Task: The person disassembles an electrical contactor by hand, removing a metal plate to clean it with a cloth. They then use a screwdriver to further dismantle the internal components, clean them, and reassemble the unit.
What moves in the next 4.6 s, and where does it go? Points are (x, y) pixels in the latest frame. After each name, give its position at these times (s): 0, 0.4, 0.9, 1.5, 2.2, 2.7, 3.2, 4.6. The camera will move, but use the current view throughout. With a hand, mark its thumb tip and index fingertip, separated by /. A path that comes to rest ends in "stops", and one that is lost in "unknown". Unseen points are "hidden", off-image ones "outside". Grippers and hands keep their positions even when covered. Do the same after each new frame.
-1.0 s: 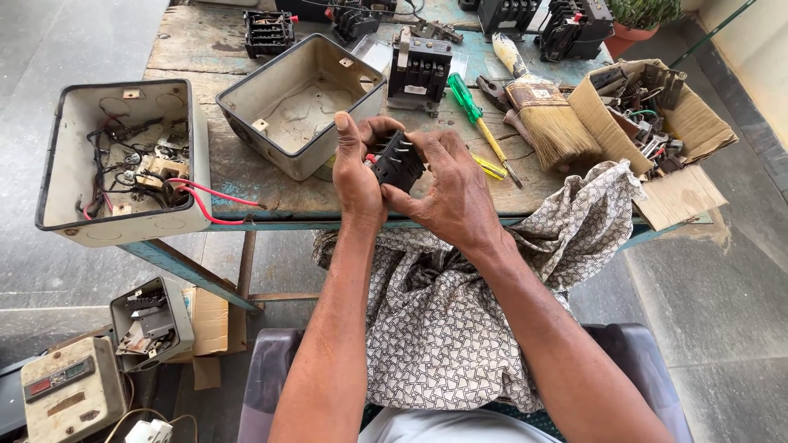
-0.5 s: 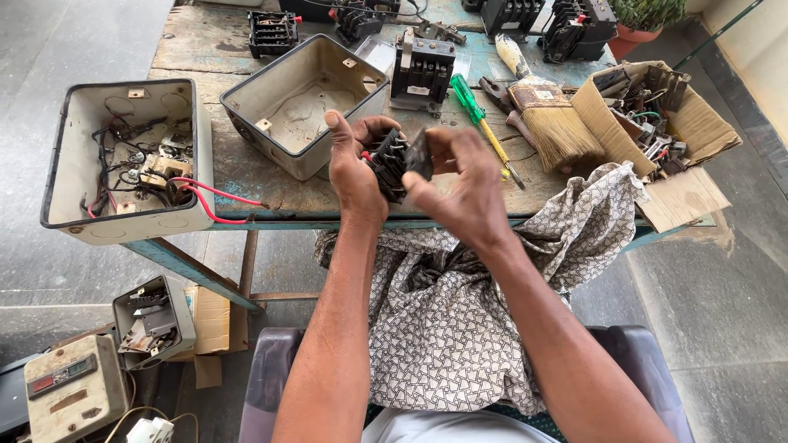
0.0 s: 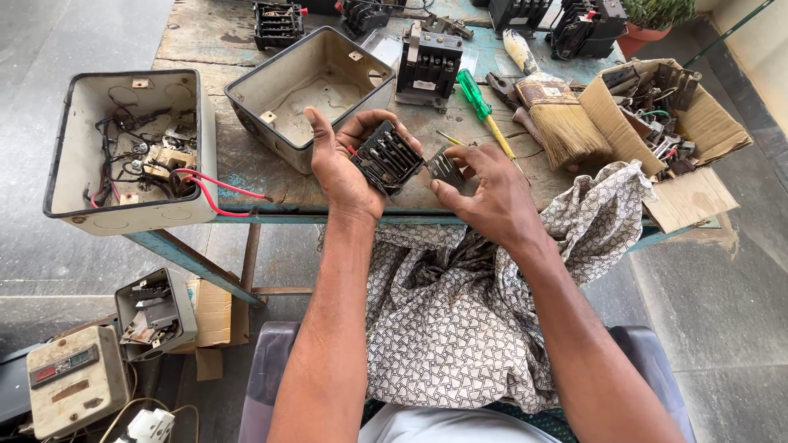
black contactor block: (387, 158) (386, 161) (401, 170) (417, 156) (424, 161) (422, 161) (423, 163) (421, 174)
left hand: (302, 113)/(384, 120) (303, 114)/(385, 119) (341, 102)/(399, 116) (394, 130)/(408, 119) (402, 133)/(401, 113) (402, 135)/(400, 112) (403, 137)/(400, 111) (408, 140)/(406, 115)
right hand: (437, 191)/(450, 154) (426, 182)/(441, 152) (392, 229)/(407, 126) (396, 199)/(426, 129) (405, 190)/(418, 112) (403, 194)/(417, 115) (398, 196)/(416, 116) (418, 135)/(414, 145)

